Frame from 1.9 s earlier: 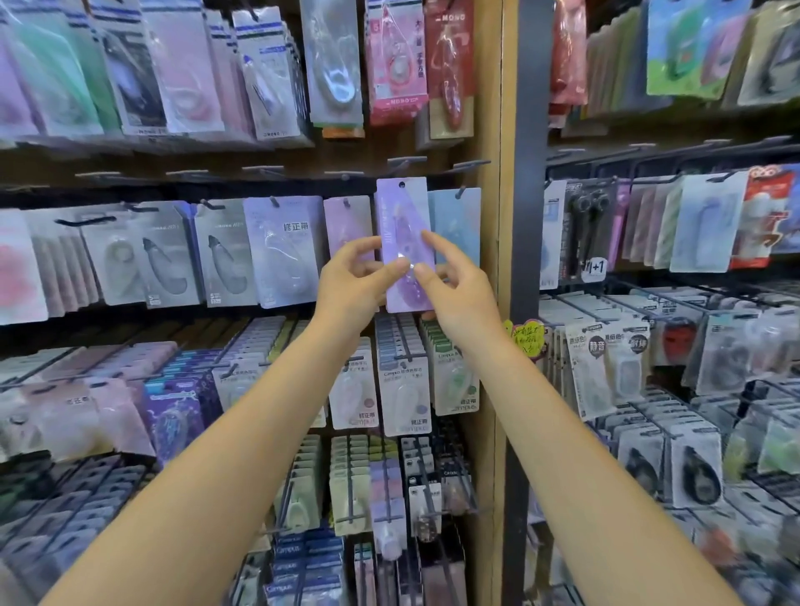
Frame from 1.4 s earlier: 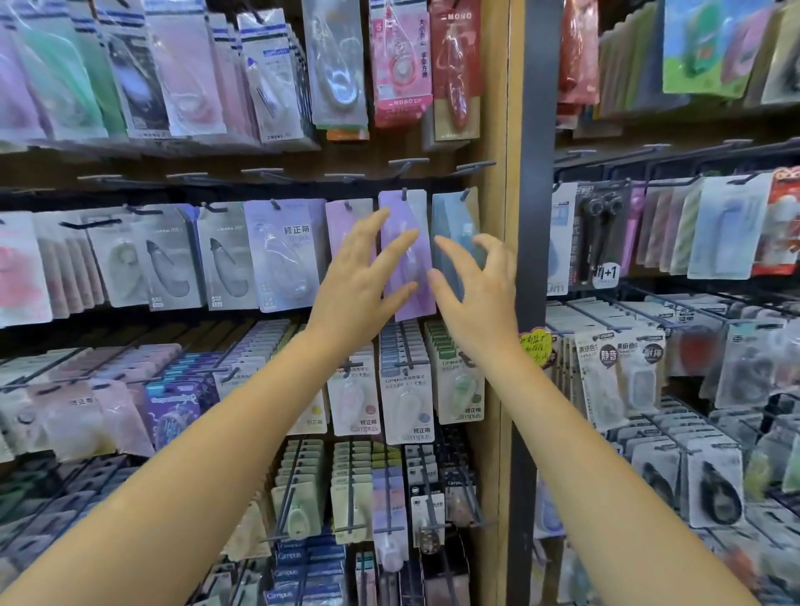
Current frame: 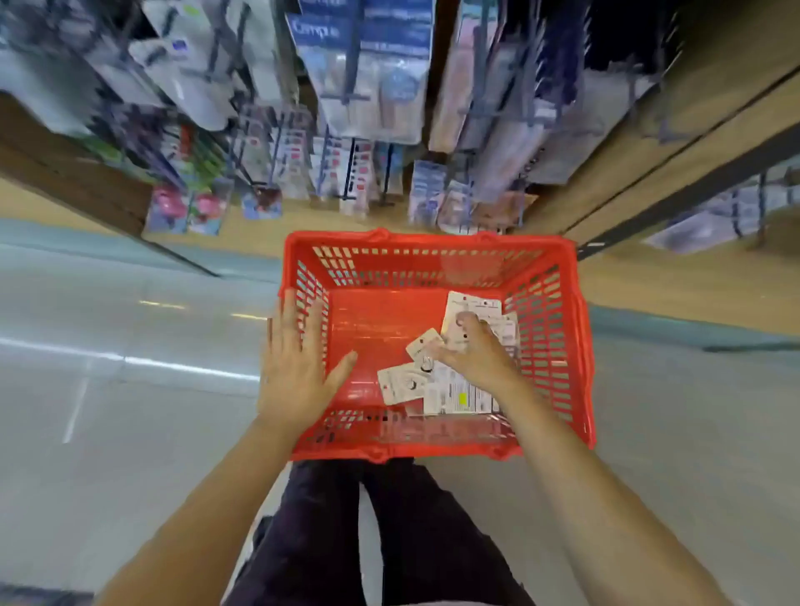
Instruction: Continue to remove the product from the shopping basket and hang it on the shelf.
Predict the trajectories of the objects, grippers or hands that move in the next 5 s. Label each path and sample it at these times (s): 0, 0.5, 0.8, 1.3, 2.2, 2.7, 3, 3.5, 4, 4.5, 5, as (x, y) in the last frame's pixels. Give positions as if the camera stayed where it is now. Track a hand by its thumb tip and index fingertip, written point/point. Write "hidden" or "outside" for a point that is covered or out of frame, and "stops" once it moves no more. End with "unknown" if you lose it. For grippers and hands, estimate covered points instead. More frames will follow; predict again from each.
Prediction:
dark purple Campus correction tape pack: hidden (499, 353) (499, 353) (499, 353) (499, 353) (487, 381) (486, 386) (473, 363) (452, 362) (416, 358) (432, 366)
pink and yellow correction tape pack: (502, 330) (502, 330) (502, 330) (502, 330) (502, 330) (484, 333) (457, 351) (453, 329) (437, 323) (393, 318) (399, 334)
white and pink Campus correction tape pack: hidden hidden hidden hidden (398, 330) (391, 326) (395, 324) (386, 317) (384, 313) hidden hidden
slim pink correction tape pack: (460, 397) (460, 397) (466, 389) (459, 383) (423, 343) (414, 341) (417, 342) (411, 336) (407, 335) (364, 330) (387, 378)
left hand: (351, 347)/(311, 302) (356, 361)/(315, 317) (411, 370)/(391, 329) (421, 376)/(413, 340) (433, 343)/(421, 328) (420, 338)/(411, 327) (423, 339)/(419, 329) (417, 333)/(406, 319) (415, 331)/(407, 314) (391, 327)/(388, 311) (424, 361)/(419, 332)
right hand: (424, 350)/(453, 321) (422, 398)/(443, 353) (452, 397)/(447, 365) (460, 400)/(455, 357) (446, 312)/(435, 321) (476, 345)/(506, 325) (468, 363)/(473, 334) (468, 336)/(477, 331) (460, 324)/(459, 322) (434, 333)/(440, 336) (416, 312)/(439, 319)

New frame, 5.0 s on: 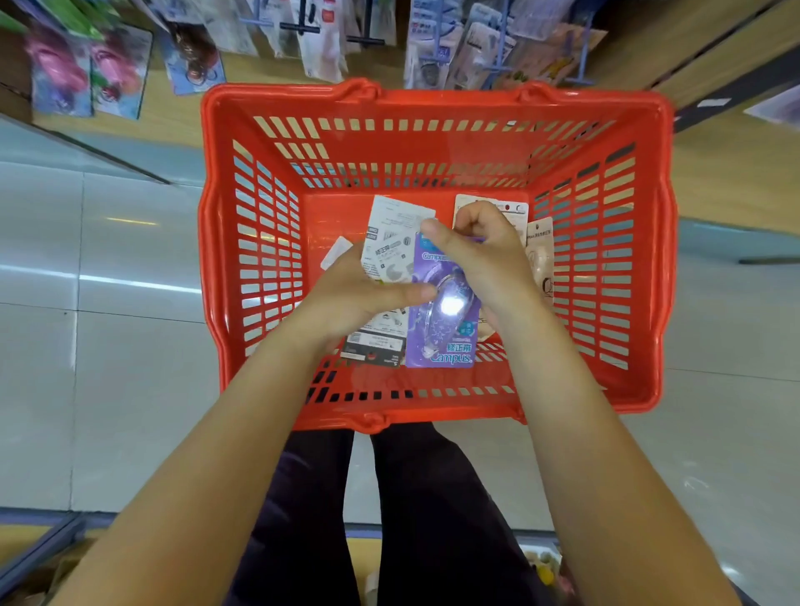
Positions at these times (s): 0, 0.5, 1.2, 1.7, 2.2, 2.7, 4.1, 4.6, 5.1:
slim lavender correction tape pack: hidden hidden hidden (362, 281) (378, 278) (390, 299) hidden hidden hidden
dark purple Campus correction tape pack: (444, 304) (384, 250) (277, 254) (173, 257) (213, 252) (248, 267) hidden hidden hidden
pink and yellow correction tape pack: (395, 256) (360, 160) (235, 207) (115, 229) (183, 240) (215, 253) hidden hidden hidden
slim pink correction tape pack: (379, 319) (319, 241) (265, 327) hidden hidden hidden hidden hidden hidden
left hand: (432, 295)/(424, 252) (380, 246)/(363, 202) (322, 258)/(290, 197) (217, 253)/(189, 220) (273, 256)/(212, 191) (301, 269)/(253, 201) unknown
right hand: (420, 223)/(454, 232) (399, 216)/(388, 229) (334, 197)/(315, 210) (358, 253)/(382, 241) (370, 268)/(378, 265) (389, 304)/(396, 285) unknown

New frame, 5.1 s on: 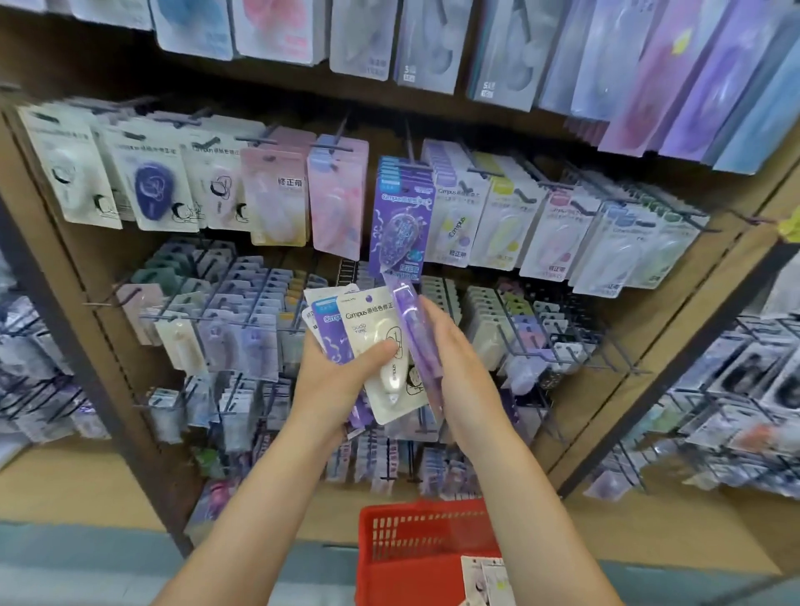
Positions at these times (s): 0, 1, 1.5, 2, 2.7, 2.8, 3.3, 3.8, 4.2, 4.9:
slim lavender correction tape pack: (416, 337) (499, 276) (708, 243) (731, 228) (765, 79) (770, 70) (768, 75) outside outside hidden
cream Campus correction tape pack: (381, 354) (421, 319) (646, 215) (706, 194) (679, 119) (688, 112) (697, 113) (704, 122) (703, 165) (257, 250)
dark purple Campus correction tape pack: (334, 340) (362, 304) (572, 185) (649, 155) (635, 80) (641, 73) (655, 70) (662, 83) (611, 173) (150, 270)
pink and yellow correction tape pack: hidden hidden hidden hidden hidden hidden hidden hidden (598, 99) (69, 230)
left hand: (394, 351)/(364, 319) (424, 312)/(389, 281) (666, 206)/(582, 167) (749, 184)/(647, 141) (735, 103)/(634, 68) (741, 100)/(644, 60) (748, 99)/(658, 60) (755, 107)/(682, 76) (680, 155)/(602, 127) (161, 240)/(139, 232)
right hand: (431, 310)/(412, 289) (545, 285)/(540, 283) (763, 164)/(739, 194) (736, 185)/(719, 167) (799, 33)/outside outside outside (795, 84)/(776, 97) (693, 170)/(695, 153) (261, 237)/(263, 254)

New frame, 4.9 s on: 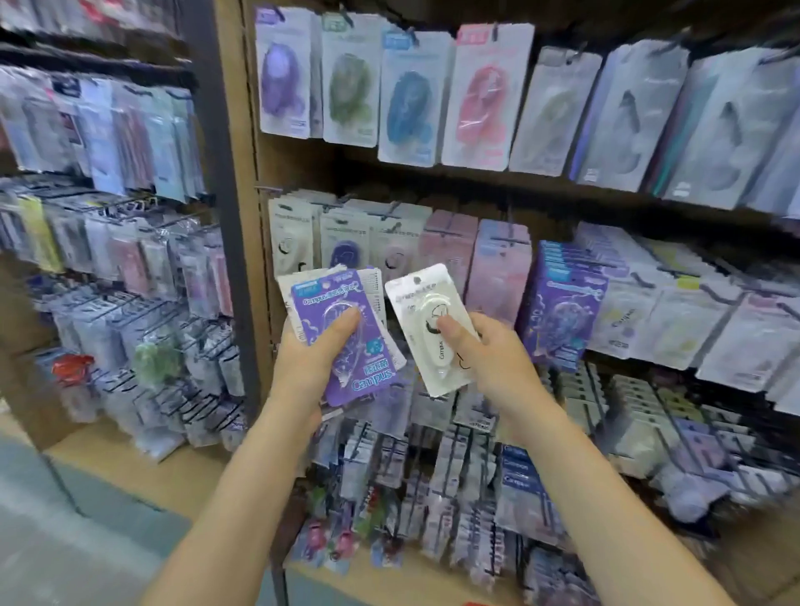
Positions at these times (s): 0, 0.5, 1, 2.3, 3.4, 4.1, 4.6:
cream Campus correction tape pack: (434, 329) (292, 253) (287, 239) (294, 239) stops
dark purple Campus correction tape pack: (346, 336) (220, 319) (213, 310) (275, 319) (448, 309) (564, 322) (556, 305)
pink and yellow correction tape pack: (300, 300) (175, 297) (164, 287) hidden (357, 307) (474, 335) (489, 335)
slim pink correction tape pack: hidden hidden hidden hidden (318, 294) (432, 318) (448, 322)
left hand: (365, 315)/(339, 301) (220, 298)/(223, 294) (204, 290)/(214, 284) (266, 298)/(276, 291) (364, 300)/(353, 279) (483, 334)/(463, 307) (499, 331)/(484, 304)
right hand: (441, 318)/(435, 331) (298, 255)/(299, 255) (287, 235)/(299, 239) (258, 330)/(288, 328) (445, 320)/(446, 312) (570, 330)/(591, 326) (550, 317)/(569, 300)

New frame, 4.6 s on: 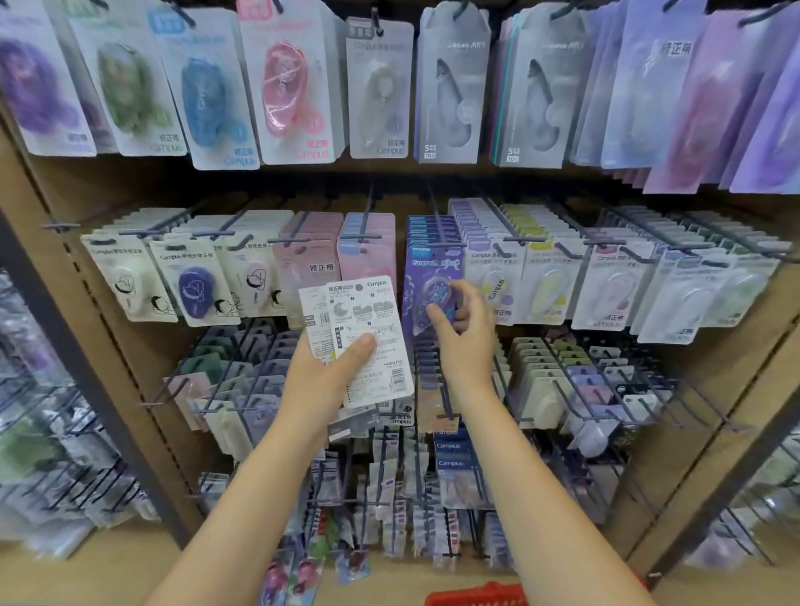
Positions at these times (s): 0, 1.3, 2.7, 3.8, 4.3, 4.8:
pink and yellow correction tape pack: (365, 341) (396, 348) (385, 360) (315, 290) (308, 282) (308, 282)
white and pink Campus correction tape pack: hidden (371, 409) hidden (239, 354) (312, 380) (380, 403)
slim pink correction tape pack: (318, 337) (340, 382) (325, 392) (216, 374) (282, 390) (326, 395)
left hand: (372, 336)/(356, 308) (362, 359)/(341, 335) (358, 368)/(333, 340) (232, 347)/(230, 326) (303, 371)/(306, 353) (340, 365)/(348, 356)
right hand: (430, 304)/(444, 283) (403, 354)/(409, 327) (381, 372)/(407, 319) (305, 309)/(313, 322) (303, 342)/(296, 344) (360, 358)/(386, 358)

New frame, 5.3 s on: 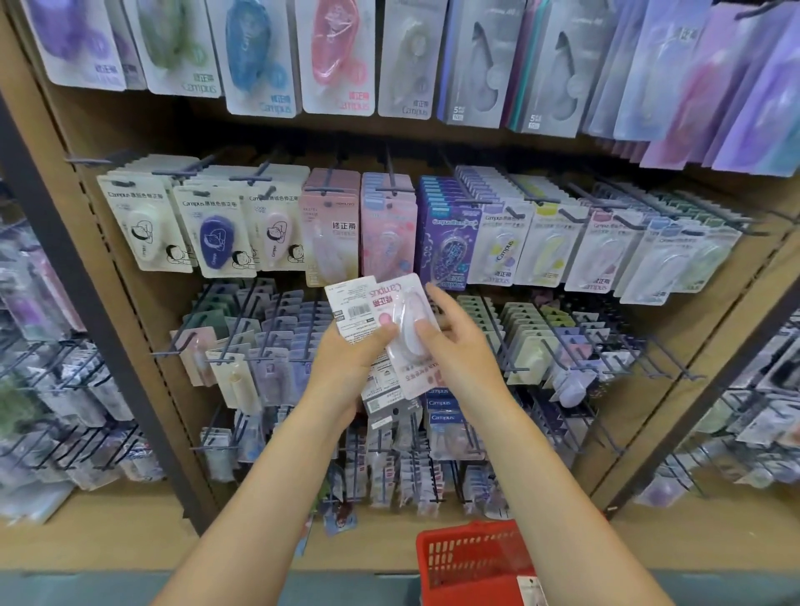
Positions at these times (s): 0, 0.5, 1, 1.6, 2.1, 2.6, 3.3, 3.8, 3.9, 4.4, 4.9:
white and pink Campus correction tape pack: (410, 335) (401, 293) (359, 295) (555, 299) (633, 271) (626, 256) stops
slim pink correction tape pack: (365, 347) (310, 329) (306, 313) (473, 321) (570, 322) (593, 326) (607, 334) (589, 338) (597, 346) (675, 269) (773, 105)
left hand: (395, 325)/(390, 305) (339, 291)/(324, 283) (349, 299)/(333, 268) (493, 294)/(485, 282) (585, 298)/(579, 287) (605, 304)/(602, 295) (623, 331)/(602, 333) (594, 337)/(549, 310) (585, 329)/(515, 284) (713, 271)/(681, 266) (783, 116)/(751, 114)
right hand: (417, 315)/(422, 282) (418, 300)/(421, 281) (357, 286)/(359, 281) (558, 307)/(554, 295) (641, 277)/(634, 269) (654, 315)/(664, 310) (631, 354)/(624, 328) (620, 363)/(608, 351) (631, 353)/(621, 345) (712, 253)/(683, 257) (767, 145)/(765, 139)

